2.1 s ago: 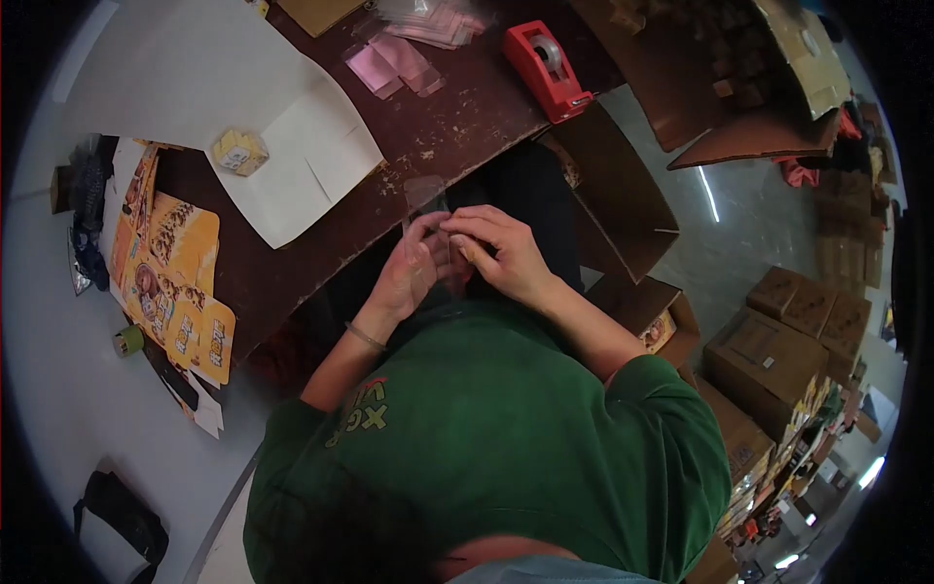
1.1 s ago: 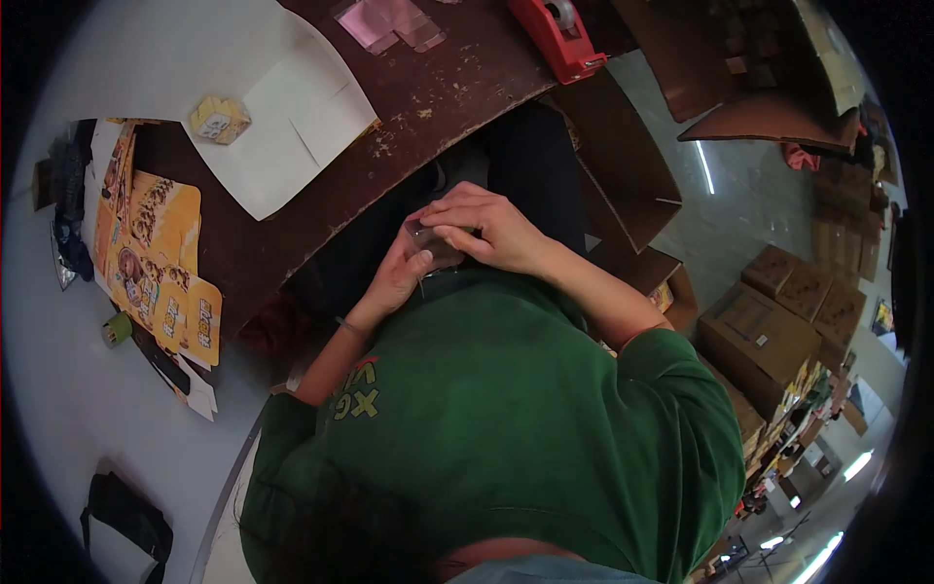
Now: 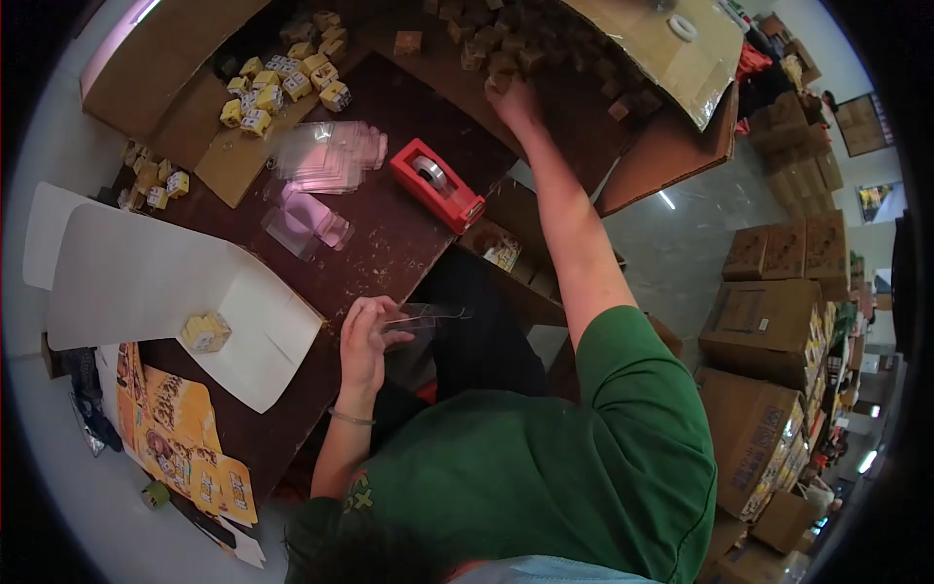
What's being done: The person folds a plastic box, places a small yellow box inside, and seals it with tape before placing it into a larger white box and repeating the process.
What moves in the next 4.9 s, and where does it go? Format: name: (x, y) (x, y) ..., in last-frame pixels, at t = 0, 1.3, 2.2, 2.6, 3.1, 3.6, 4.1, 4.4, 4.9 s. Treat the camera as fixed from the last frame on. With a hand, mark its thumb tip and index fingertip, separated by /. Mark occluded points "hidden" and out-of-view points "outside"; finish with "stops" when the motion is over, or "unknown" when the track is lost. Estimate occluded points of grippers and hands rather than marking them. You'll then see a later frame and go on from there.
clear plastic folding box: (412, 323) (386, 406) (359, 357) (370, 367) (382, 375) (385, 381) (378, 340) (372, 299) (372, 319)
small yellow printed box: hidden (432, 393) (389, 345) (391, 360) (399, 365) (367, 385) (381, 345) (370, 298) (371, 318)
small yellow and white carton: hidden hidden hidden hidden hidden hidden (291, 132) (318, 80) (342, 251)
left hand: (369, 307)/(378, 307) (371, 358)/(410, 356) (313, 352)/(323, 321) (320, 355)/(325, 327) (339, 364)/(348, 339) (337, 376)/(357, 340) (389, 363)/(373, 310) (382, 310)/(353, 287) (385, 331)/(352, 306)
right hand: (487, 89)/(503, 74) (434, 419)/(406, 388) (395, 377)/(390, 315) (404, 387)/(394, 328) (413, 376)/(401, 361) (411, 410)/(381, 388) (359, 301)/(344, 296) (337, 101)/(322, 88) (373, 252)/(345, 226)

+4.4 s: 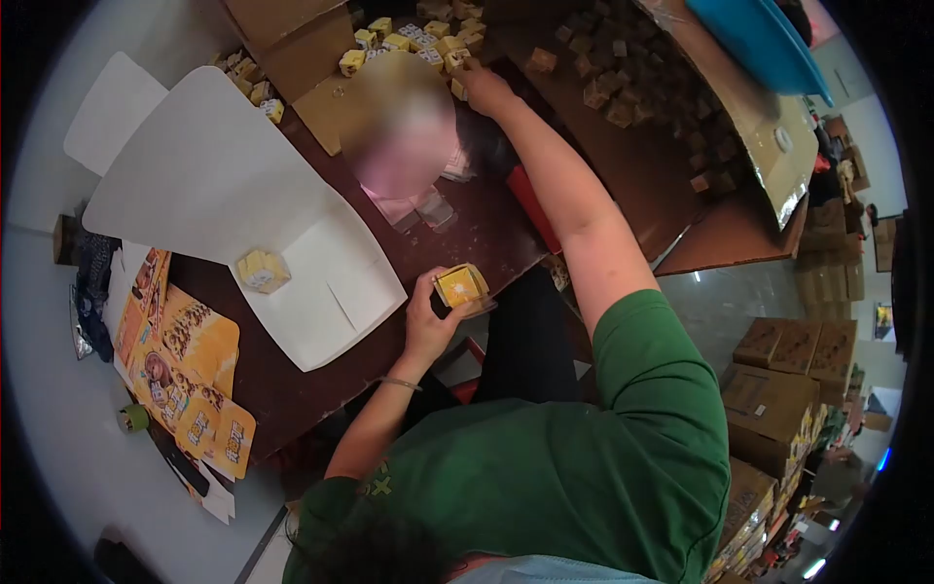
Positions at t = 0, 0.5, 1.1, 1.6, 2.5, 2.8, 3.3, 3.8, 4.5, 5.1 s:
clear plastic folding box: (461, 289) (455, 313) (460, 322) (456, 323) (456, 329) (453, 332) (456, 315) (520, 267) (557, 255) (554, 288)
small yellow printed box: (460, 288) (455, 307) (453, 309) hidden hidden hidden hidden hidden hidden (506, 279)
small yellow and white carton: (458, 64) (462, 236) (470, 256) (464, 343) (455, 326) (453, 335) (456, 315) (517, 265) (557, 252) (571, 283)
left hand: (467, 303)/(446, 272) (465, 323)/(440, 291) (457, 324)/(435, 290) (458, 325)/(438, 292) (444, 297)/(448, 283) (448, 329)/(443, 288) (474, 317)/(431, 280) (512, 266)/(517, 240) (540, 245)/(542, 222) (481, 253)/(503, 240)
right hand: (466, 91)/(454, 73) (474, 246)/(457, 212) (463, 254)/(454, 221) (458, 334)/(443, 302) (454, 319)/(444, 294) (451, 310)/(441, 294) (444, 326)/(457, 281) (573, 227)/(578, 216) (572, 263)/(565, 260) (530, 289)/(537, 251)

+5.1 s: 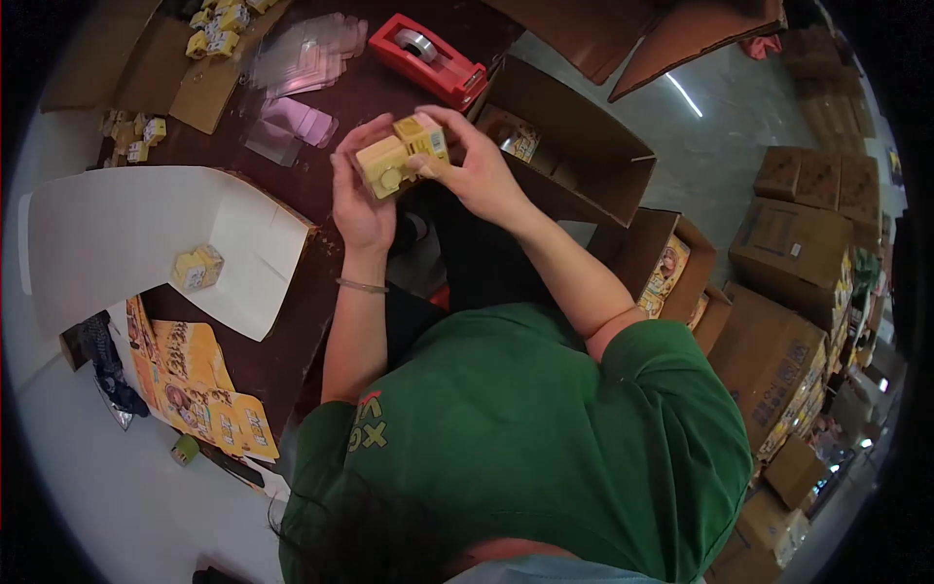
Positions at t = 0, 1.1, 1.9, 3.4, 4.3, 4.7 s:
clear plastic folding box: (400, 156) (420, 110) (203, 244) (202, 254) stops
small yellow printed box: (384, 166) (422, 109) hidden hidden hidden hidden
small yellow and white carton: (422, 140) hidden (200, 243) (197, 254) stops
clear plastic folding box: hidden hidden hidden (363, 279) (413, 320) (406, 308)
left hand: (336, 153)/(365, 125) (419, 99)/(426, 77) (297, 279)/(289, 275) (352, 290)/(369, 228) (401, 310)/(420, 280) (410, 309)/(401, 255)
right hand: (412, 167)/(417, 118) (439, 122)/(438, 96) (205, 260)/(176, 242) (366, 251)/(356, 246) (405, 298)/(394, 288) (415, 296)/(400, 284)

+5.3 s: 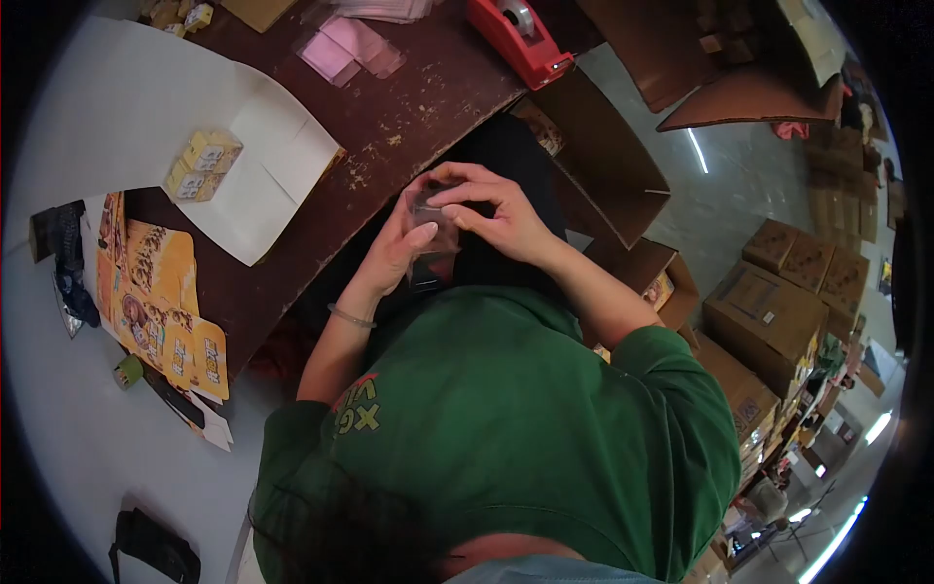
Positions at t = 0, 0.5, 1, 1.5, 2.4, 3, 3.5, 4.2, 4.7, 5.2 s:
clear plastic folding box: (432, 237) (414, 151) (434, 161) (388, 113) (383, 177) (385, 178) (382, 175) (398, 189) (402, 149) (409, 122)
small yellow printed box: hidden outside outside (478, 57) (386, 182) (374, 176) (372, 168) (351, 200) (378, 155) (374, 104)
left hand: (431, 224)/(429, 178) (373, 127)/(396, 109) (372, 120)/(406, 130) (329, 115)/(360, 97) (313, 198)/(332, 163) (338, 215)/(347, 180) (334, 208)/(345, 183) (334, 201)/(358, 174) (417, 172)/(399, 125) (416, 146)/(386, 106)
right hand: (448, 219)/(433, 203) (423, 161)/(391, 106) outside (498, 104)/(468, 53) (434, 189)/(437, 139) (442, 180)/(434, 162) (434, 178)/(426, 162) (438, 225)/(416, 189) (408, 90)/(386, 77) outside

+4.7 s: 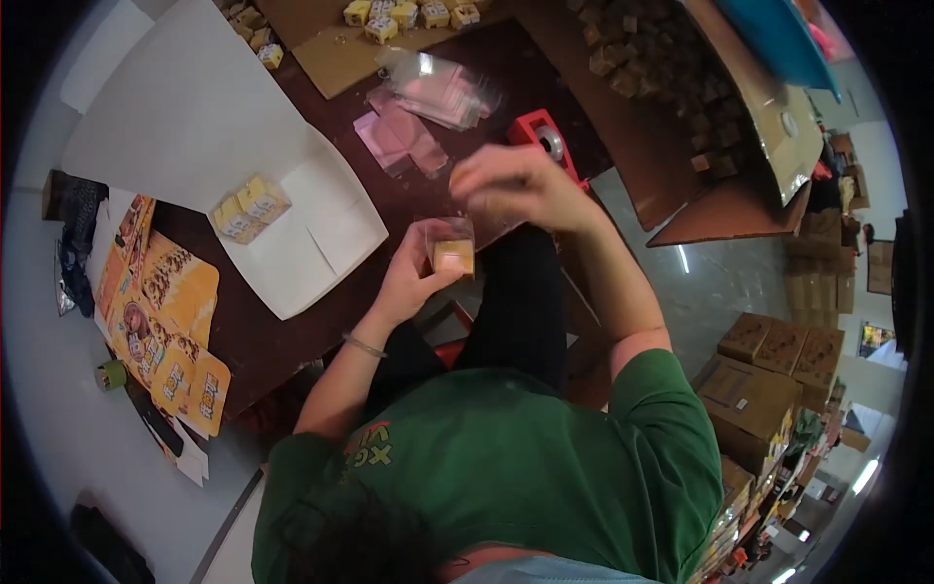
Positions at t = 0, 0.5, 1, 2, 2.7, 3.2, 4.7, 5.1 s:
clear plastic folding box: (450, 250) (448, 221) (445, 218) (445, 243) (447, 244) (446, 256) (546, 199) (548, 199)
small yellow printed box: (452, 258) (446, 223) (443, 219) hidden hidden hidden hidden hidden
small yellow and white carton: (381, 29) (373, 23) (445, 149) (451, 250) (453, 243) (449, 260) (556, 197) (558, 196)
left hand: (461, 271)/(449, 228) (452, 245)/(432, 205) (455, 235)/(431, 202) (450, 261)/(436, 222) (444, 229)/(452, 215) (463, 271)/(448, 219) (545, 199)/(549, 178) (549, 200)/(552, 179)
right hand: (478, 209)/(463, 194) (381, 40)/(361, 22) (449, 178)/(439, 147) (445, 256)/(435, 214) (461, 263)/(453, 247) (440, 241)/(435, 229) (573, 181)/(569, 182) (584, 205)/(579, 207)

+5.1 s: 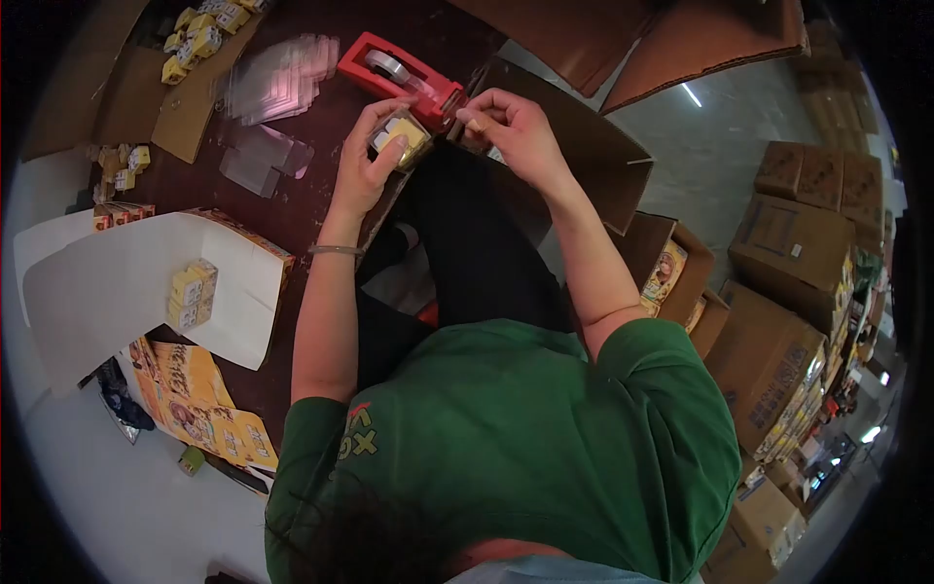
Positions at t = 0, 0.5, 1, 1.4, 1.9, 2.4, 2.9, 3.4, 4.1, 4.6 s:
clear plastic folding box: (400, 140) (379, 152) (381, 181) (362, 153) (399, 134) (381, 144) (213, 270) (191, 263) stops
small yellow printed box: hidden hidden (360, 186) (362, 153) (397, 131) (380, 144) (201, 289) hidden hidden hidden
small yellow and white carton: (395, 137) (375, 151) (404, 177) hidden hidden hidden (219, 261) (188, 262) stops
clear plastic folding box: hidden hidden hidden hidden hidden hidden hidden (246, 82) (322, 287) (339, 332)
left hand: (405, 138)/(407, 106) (377, 147)/(374, 112) (319, 177)/(340, 145) (366, 152)/(357, 111) (407, 136)/(411, 102) (386, 140)/(389, 112) (268, 312)/(245, 304) (281, 315)/(265, 305) (312, 296)/(302, 222) (339, 344)/(342, 284)
right hand: (464, 114)/(462, 118) (457, 135)/(451, 134) (385, 198)/(405, 156) (402, 128)/(410, 76) (461, 114)/(459, 119) (403, 162)/(420, 122) (233, 280)/(191, 257) (249, 87)/(256, 49) (313, 255)/(297, 224) (333, 299)/(319, 287)

